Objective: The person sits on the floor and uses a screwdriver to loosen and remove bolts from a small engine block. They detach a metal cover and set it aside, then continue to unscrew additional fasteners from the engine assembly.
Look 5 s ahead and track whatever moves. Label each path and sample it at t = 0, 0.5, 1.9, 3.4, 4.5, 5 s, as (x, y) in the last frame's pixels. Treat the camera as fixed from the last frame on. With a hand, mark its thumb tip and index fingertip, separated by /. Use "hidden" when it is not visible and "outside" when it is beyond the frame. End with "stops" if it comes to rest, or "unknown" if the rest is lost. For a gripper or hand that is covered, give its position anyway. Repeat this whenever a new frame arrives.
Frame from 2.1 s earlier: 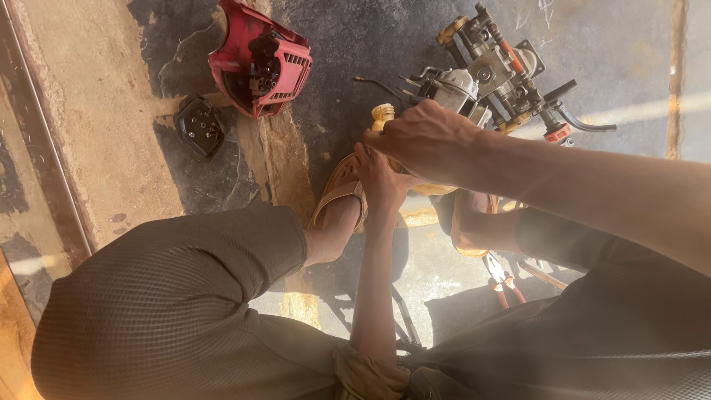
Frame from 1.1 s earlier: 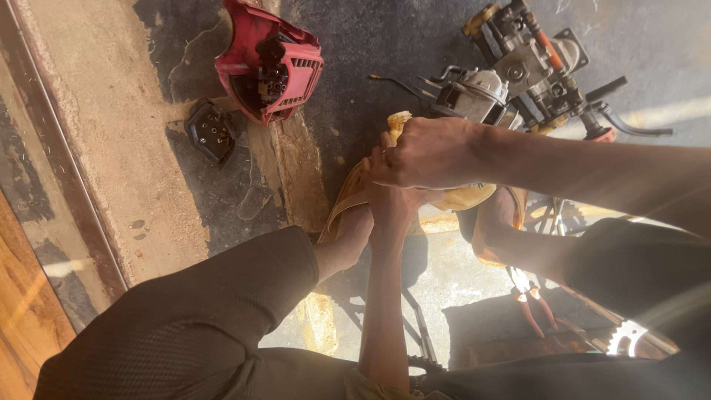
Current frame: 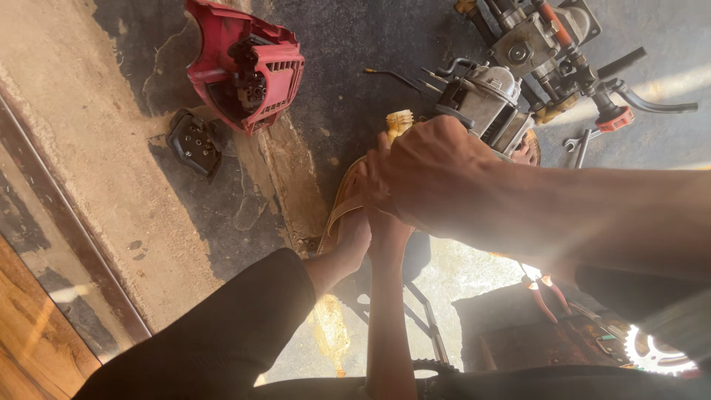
teal T-handle screwdriver: hidden hidden (404, 206) (392, 203) (394, 198) (389, 210)
left hand: (370, 211)/(371, 225) (417, 189)/(378, 153) (409, 196)/(406, 193) (416, 192)/(396, 190) (400, 200)/(398, 198) (409, 201)/(406, 198)
right hand: (428, 202)/(408, 177) (396, 228)/(349, 200) (394, 215)/(372, 220) (413, 251)/(444, 208) (394, 254)/(384, 183) (410, 230)/(396, 214)

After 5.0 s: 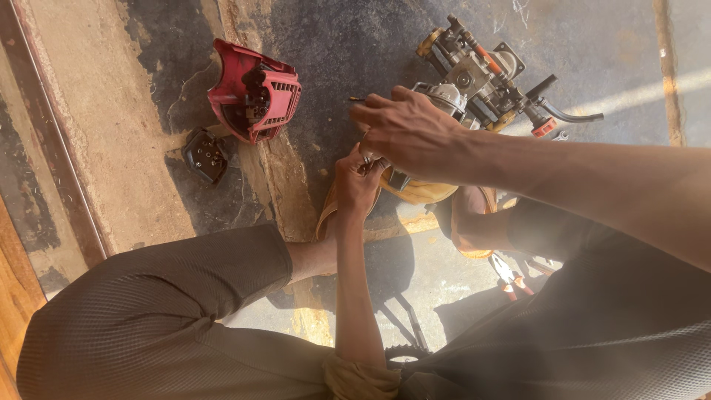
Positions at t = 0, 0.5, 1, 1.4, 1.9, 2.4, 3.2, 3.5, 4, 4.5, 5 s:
teal T-handle screwdriver: (372, 158) (375, 150) (376, 147) (376, 145) (387, 158) (368, 154) hidden hidden (392, 142) (385, 114) (429, 49)
left hand: (390, 159)/(387, 156) (384, 152)/(375, 154) (389, 153)/(387, 151) (384, 152)/(375, 156) (394, 155)/(388, 156) (392, 152)/(376, 146) (391, 153)/(385, 147) (392, 150)/(387, 146) (394, 162)/(390, 149) (392, 158)/(390, 149) (366, 148)/(370, 144)
right hand: (390, 160)/(378, 150) (373, 174)/(367, 134) (387, 165)/(390, 151) (364, 155)/(346, 117) (385, 145)/(365, 148) (378, 169)/(357, 139) (386, 157)/(341, 123) (402, 158)/(363, 135) (399, 137)/(362, 114) (399, 110)/(362, 91) (443, 49)/(412, 11)

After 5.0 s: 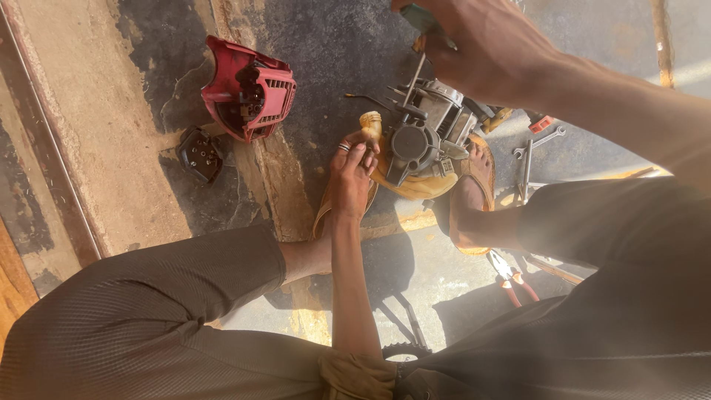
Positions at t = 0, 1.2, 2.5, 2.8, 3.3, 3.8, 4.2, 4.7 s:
teal T-handle screwdriver: (421, 44) (473, 65) (479, 74) (481, 78) (485, 82) (483, 83) (487, 94) (491, 99)
round dark metal starter cover: (412, 144) (398, 135) (328, 117) stops
curved yellow plastic fuel tank: (409, 187) (409, 187) (392, 182) (394, 180) (371, 183) (316, 129) (321, 121) (325, 108)
left hand: (362, 146)/(366, 142) (416, 157)/(378, 133) (378, 145)/(357, 165) (380, 151)/(359, 167) (351, 155)/(334, 158) (300, 127)/(287, 152) (303, 114)/(303, 142) (269, 136)/(288, 127)
right hand: (435, 44)/(403, 6) (495, 78)/(460, 44) (493, 85)/(461, 66) (500, 88)/(463, 69) (499, 91)/(464, 73) (498, 98)/(462, 78) (498, 108)/(469, 86) (494, 112)/(473, 89)

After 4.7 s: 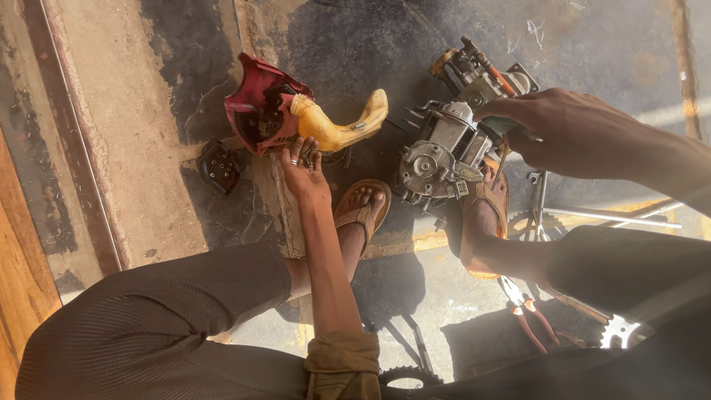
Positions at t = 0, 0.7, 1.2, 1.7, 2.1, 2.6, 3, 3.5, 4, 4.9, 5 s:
teal T-handle screwdriver: (499, 128) (498, 131) (499, 146) (504, 127) (499, 120) (503, 87) (500, 86) (504, 83) (494, 115) (485, 149) (485, 151)
small silver engine block: (442, 151) (442, 151) (442, 151) (442, 151) (442, 151) (454, 134) (456, 145) (432, 136) (434, 152) stops
left hand: (282, 149)/(300, 141) (282, 158)/(291, 145) (236, 149)/(240, 144) (203, 167)/(212, 170) (182, 110)/(196, 104) (478, 185)/(433, 116) (463, 192)/(460, 133) (435, 163)/(401, 125) (431, 176)/(401, 142) (422, 177)/(397, 147) (422, 177)/(397, 146)
right hand: (501, 142)/(481, 117) (510, 144)/(483, 124) (507, 157)/(480, 142) (482, 176)/(495, 128) (513, 129)/(481, 118) (521, 97)/(472, 70) (532, 98)/(479, 70) (525, 105)/(482, 74) (503, 128)/(482, 107) (482, 158)/(480, 144) (481, 158)/(476, 146)

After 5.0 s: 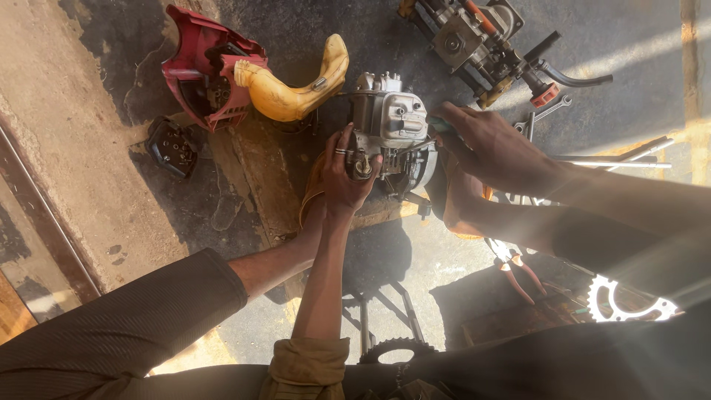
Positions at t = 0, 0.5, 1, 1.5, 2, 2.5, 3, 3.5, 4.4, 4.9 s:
teal T-handle screwdriver: (440, 127) (439, 137) hidden hidden hidden hidden hidden hidden (402, 160) hidden
small silver engine block: (390, 133) (389, 135) (390, 136) (387, 137) (383, 135) (382, 130) (383, 126) (375, 132) (373, 138) (376, 138)
left hand: (381, 157)/(351, 124) (381, 158)/(350, 125) (378, 157)/(350, 125) (380, 157)/(351, 126) (381, 156)/(350, 123) (378, 156)/(349, 122) (377, 157)/(347, 121) (368, 159)/(342, 121) (363, 177)/(311, 119) (384, 166)/(394, 155)
right hand: (435, 135)/(430, 121) (438, 147)/(434, 131) (441, 149)/(451, 142) (425, 157)/(430, 146) (415, 148)/(426, 139) (413, 154)/(421, 147) (425, 161)/(418, 153) (407, 206)/(410, 175) (429, 178)/(399, 167) (404, 186)/(380, 180)

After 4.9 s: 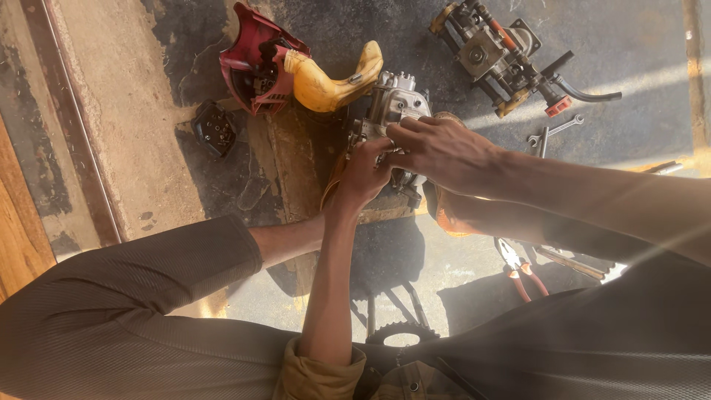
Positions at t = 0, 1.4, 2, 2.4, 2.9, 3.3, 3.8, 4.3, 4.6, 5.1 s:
teal T-handle screwdriver: hidden hidden (407, 156) (404, 153) (401, 148) (387, 158) (386, 156) (397, 129) (392, 136) (385, 147)
left hand: (396, 154)/(406, 144) (393, 152)/(394, 143) (396, 145)/(394, 139) (401, 146)/(399, 139) (394, 148)/(399, 139) (393, 148)/(392, 141) (391, 147)/(393, 142) (400, 148)/(392, 137) (394, 148)/(396, 138) (393, 149)/(389, 141)
right hand: (413, 169)/(391, 163) (416, 174)/(378, 165) (388, 133)/(429, 135) (413, 161)/(393, 164) (397, 129)/(387, 117) (408, 162)/(391, 152) (412, 169)/(392, 150) (400, 155)/(380, 131) (424, 158)/(402, 142) (392, 140)/(386, 112)

